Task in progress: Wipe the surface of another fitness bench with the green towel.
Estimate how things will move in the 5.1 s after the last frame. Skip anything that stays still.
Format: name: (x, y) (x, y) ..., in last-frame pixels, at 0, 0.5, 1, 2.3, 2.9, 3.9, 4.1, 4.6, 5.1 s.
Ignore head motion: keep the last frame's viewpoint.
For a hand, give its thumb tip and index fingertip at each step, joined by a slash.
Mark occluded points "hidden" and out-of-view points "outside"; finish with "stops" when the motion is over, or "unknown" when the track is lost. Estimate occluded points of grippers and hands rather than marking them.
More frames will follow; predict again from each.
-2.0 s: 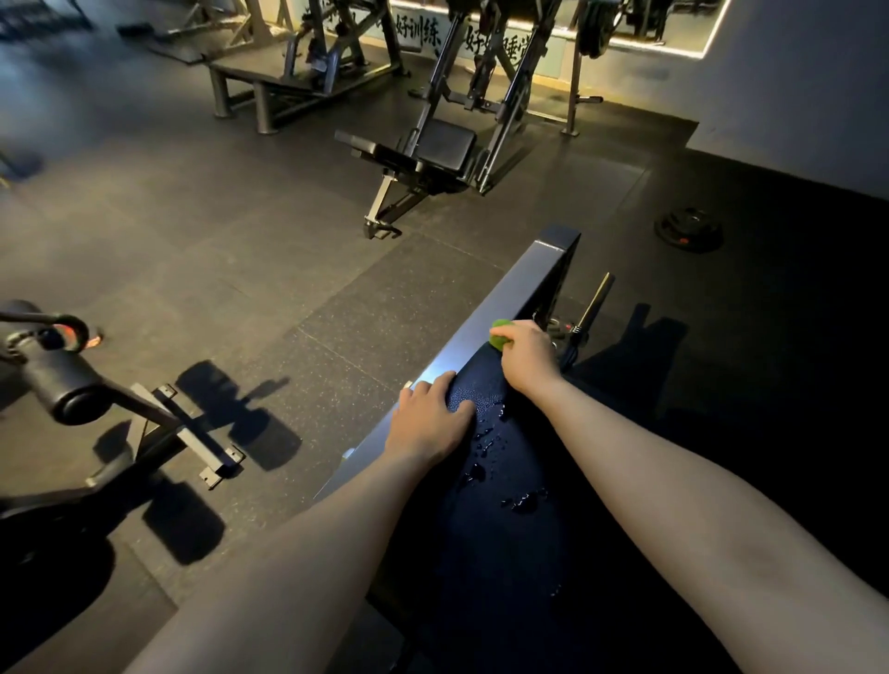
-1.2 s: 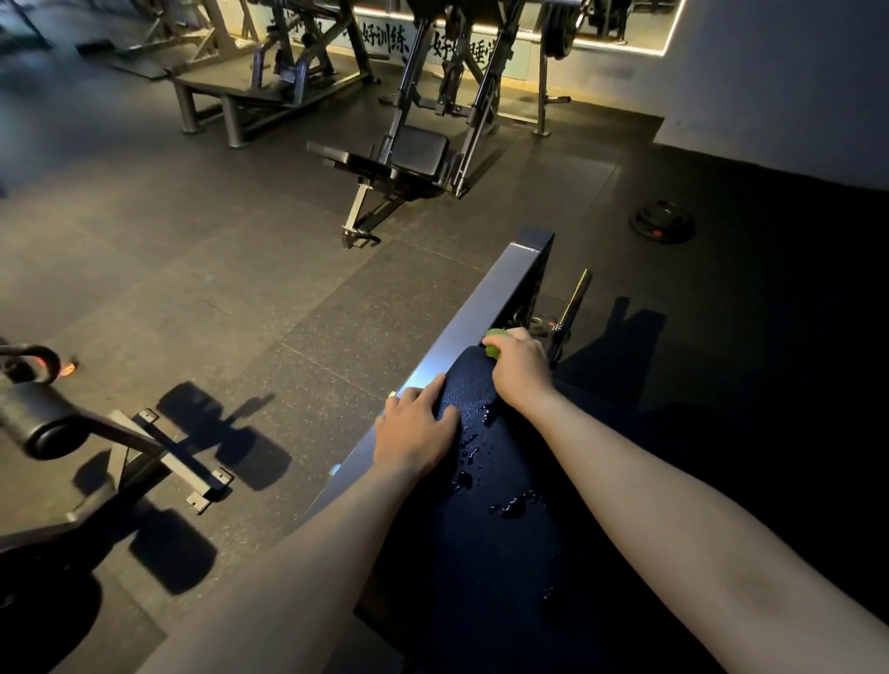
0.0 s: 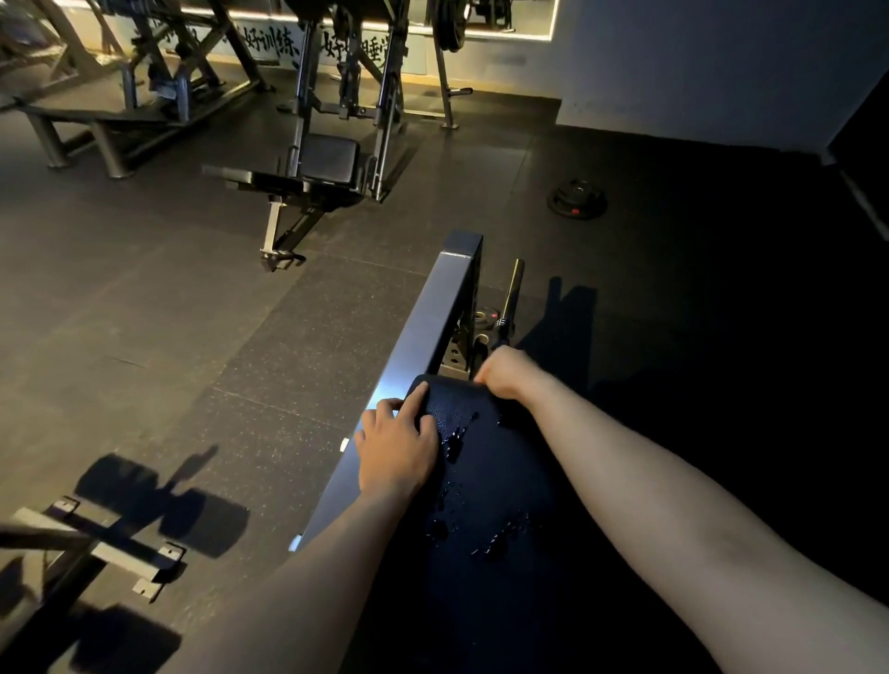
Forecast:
green towel: hidden (449, 370) (441, 383) (473, 379) (464, 388) (436, 420) (467, 393) (438, 437) (430, 453)
left hand: (421, 414)/(424, 381) (420, 415)/(422, 379) (421, 416)/(421, 382) (421, 415)/(424, 382) (421, 416)/(424, 383) (409, 465)/(409, 425) (408, 463)/(408, 422) (407, 471)/(404, 428) (406, 471)/(408, 426)
right hand: (487, 385)/(480, 385) (473, 389)/(443, 385) (455, 390)/(427, 367) (490, 397)/(469, 386) (485, 411)/(461, 392) (454, 441)/(427, 415) (482, 415)/(459, 385) (459, 451)/(431, 441) (444, 462)/(411, 448)

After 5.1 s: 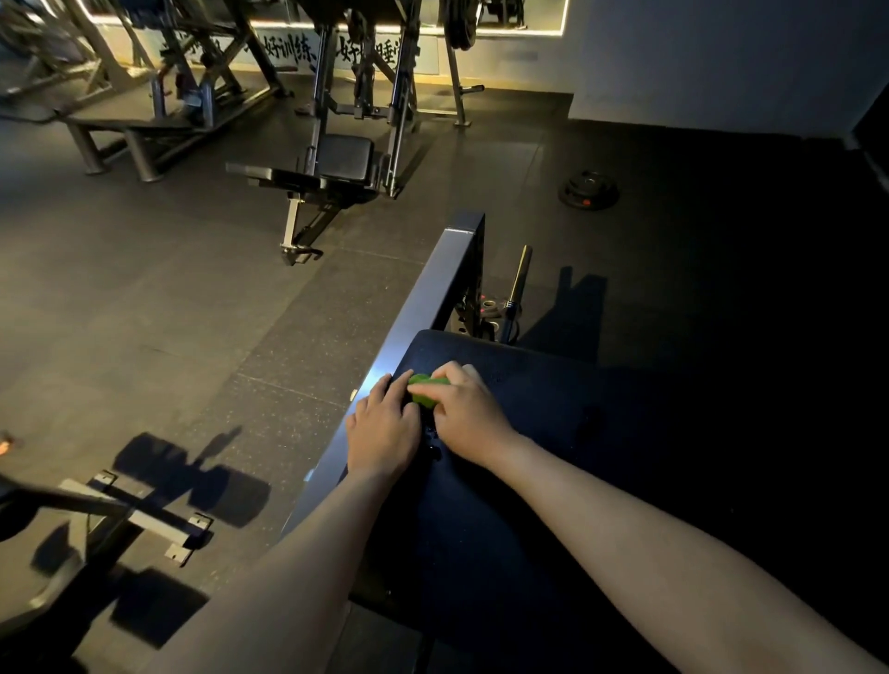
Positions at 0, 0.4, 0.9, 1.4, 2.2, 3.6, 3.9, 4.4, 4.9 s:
green towel: (426, 389) (472, 352) (460, 350) (440, 385) (484, 353) (417, 412) (449, 397) (375, 489) (409, 438)
left hand: (406, 406)/(409, 369) (408, 405)/(408, 372) (404, 432)/(392, 393) (401, 440)/(396, 395) (401, 435)/(394, 389) (366, 487)/(354, 436) (368, 497)/(357, 468) (362, 524)/(352, 476) (361, 515)/(343, 466)
right hand: (439, 396)/(410, 385) (495, 362)/(466, 343) (485, 361)/(455, 344) (464, 388)/(436, 377) (497, 370)/(488, 343) (446, 428)/(419, 407) (470, 415)/(457, 387) (412, 497)/(376, 483) (441, 460)/(419, 423)

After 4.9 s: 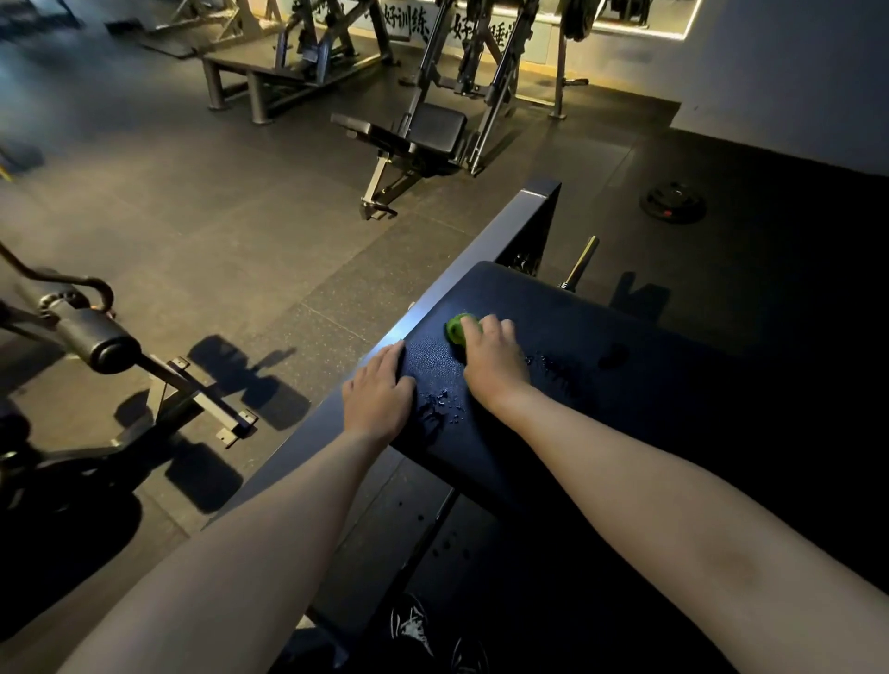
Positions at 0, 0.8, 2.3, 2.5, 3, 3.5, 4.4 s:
green towel: (457, 329) (425, 352) (390, 427) (383, 450) (339, 416) (368, 424) (379, 446)
left hand: (406, 377)/(399, 340) (390, 386)/(394, 361) (374, 414)/(359, 393) (360, 435)/(366, 414) (320, 403)/(305, 389) (388, 433)/(369, 419) (379, 434)/(372, 437)
right hand: (480, 353)/(468, 321) (444, 365)/(429, 336) (407, 435)/(382, 416) (387, 464)/(362, 438) (445, 435)/(435, 414) stops

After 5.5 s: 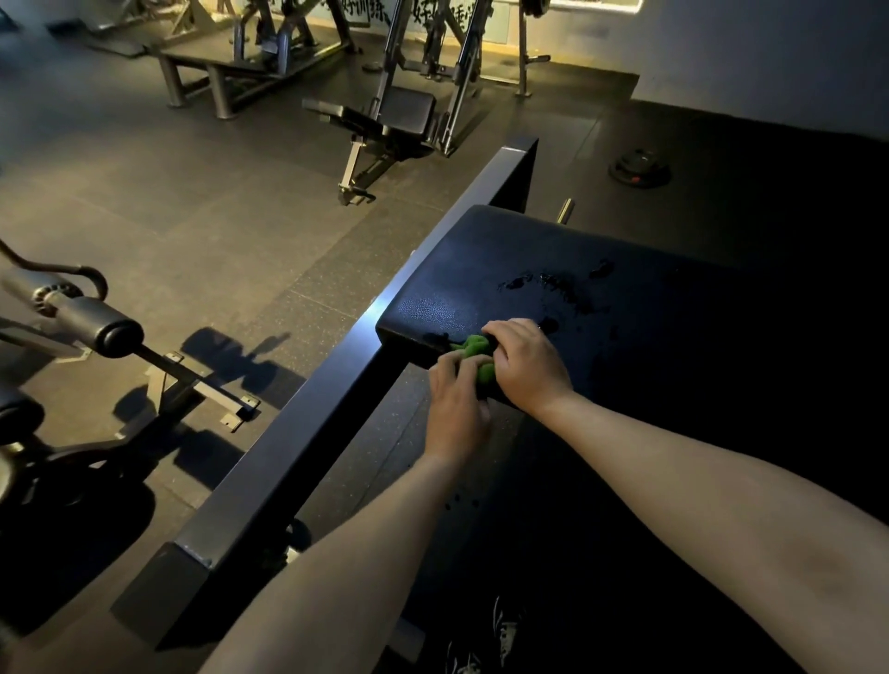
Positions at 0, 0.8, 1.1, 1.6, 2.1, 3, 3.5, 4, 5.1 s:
green towel: (476, 356) (479, 357) (416, 328) (508, 359) (446, 355) (488, 400) (496, 323) (472, 342) (486, 314)
left hand: (478, 393)/(488, 364) (502, 393)/(506, 357) (435, 365)/(424, 319) (514, 410)/(520, 369) (468, 392)/(448, 341) (478, 395)/(479, 378) (494, 331)/(492, 323) (500, 360)/(436, 319) (489, 358)/(427, 321)
right hand: (505, 349)/(489, 336) (505, 355)/(493, 342) (523, 367)/(516, 352) (541, 364)/(528, 348) (542, 368)/(523, 356) (537, 374)/(524, 355) (523, 343)/(503, 305) (485, 344)/(458, 335) (497, 314)/(479, 309)

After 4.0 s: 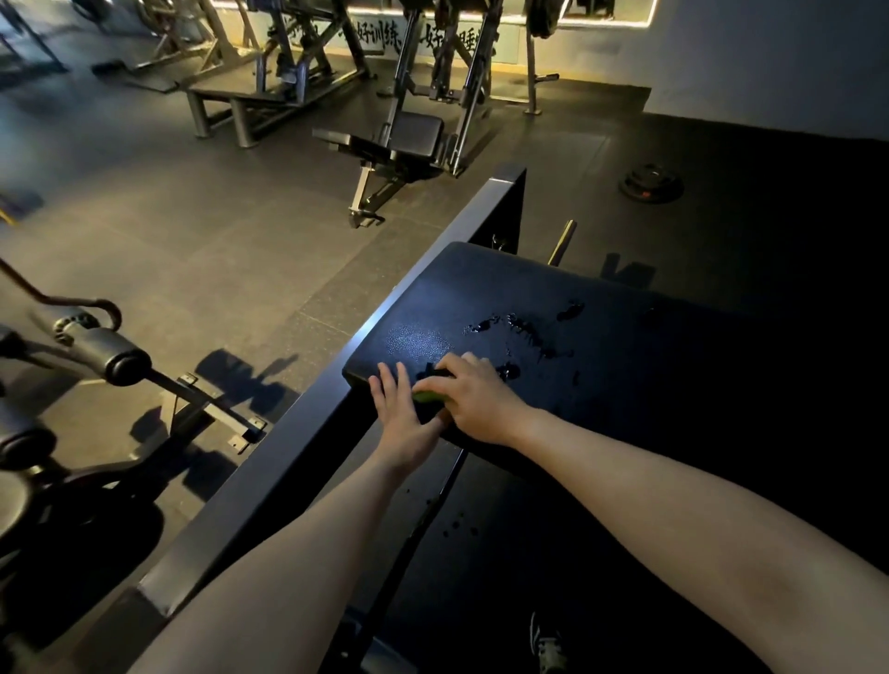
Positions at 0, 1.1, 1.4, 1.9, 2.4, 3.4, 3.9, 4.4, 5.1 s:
green towel: (429, 391) (447, 360) (441, 371) (492, 292) (483, 310) (511, 283) (492, 308) (509, 263) (524, 248)
left hand: (457, 408)/(399, 365) (449, 405)/(390, 366) (445, 392)/(423, 356) (476, 353)/(440, 319) (479, 344)/(441, 316) (483, 336)/(454, 309) (476, 328)/(461, 307) (491, 307)/(479, 286) (502, 271)/(484, 247)
right hand: (441, 393)/(416, 383) (457, 361)/(441, 355) (446, 374)/(431, 364) (508, 294)/(495, 284) (494, 309)/(479, 302) (531, 299)/(510, 272) (515, 311)/(485, 295) (521, 273)/(509, 256) (526, 251)/(521, 254)

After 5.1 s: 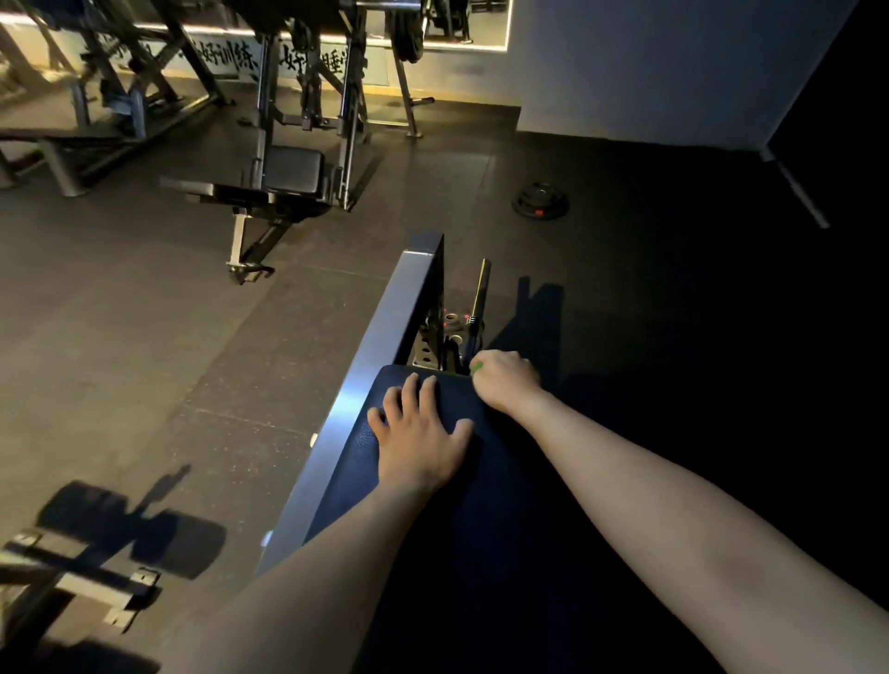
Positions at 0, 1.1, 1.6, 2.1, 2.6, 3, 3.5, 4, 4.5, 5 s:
green towel: (478, 366) (431, 360) (491, 373) (556, 387) (581, 392) (530, 398) (612, 394) (534, 436) (545, 416) (549, 385)
left hand: (463, 415)/(429, 377) (463, 414)/(435, 380) (464, 415)/(433, 376) (465, 412)/(449, 376) (496, 422)/(492, 387) (495, 432)/(490, 397) (504, 446)/(491, 411) (511, 465)/(490, 428) (515, 466)/(481, 427) (511, 467)/(474, 428)
right hand: (483, 372)/(473, 370) (440, 365)/(427, 367) (462, 365)/(452, 369) (557, 405)/(546, 395) (604, 404)/(572, 387) (538, 410)/(517, 386) (641, 420)/(613, 386) (560, 449)/(527, 425) (564, 438)/(534, 400) (584, 401)/(544, 375)

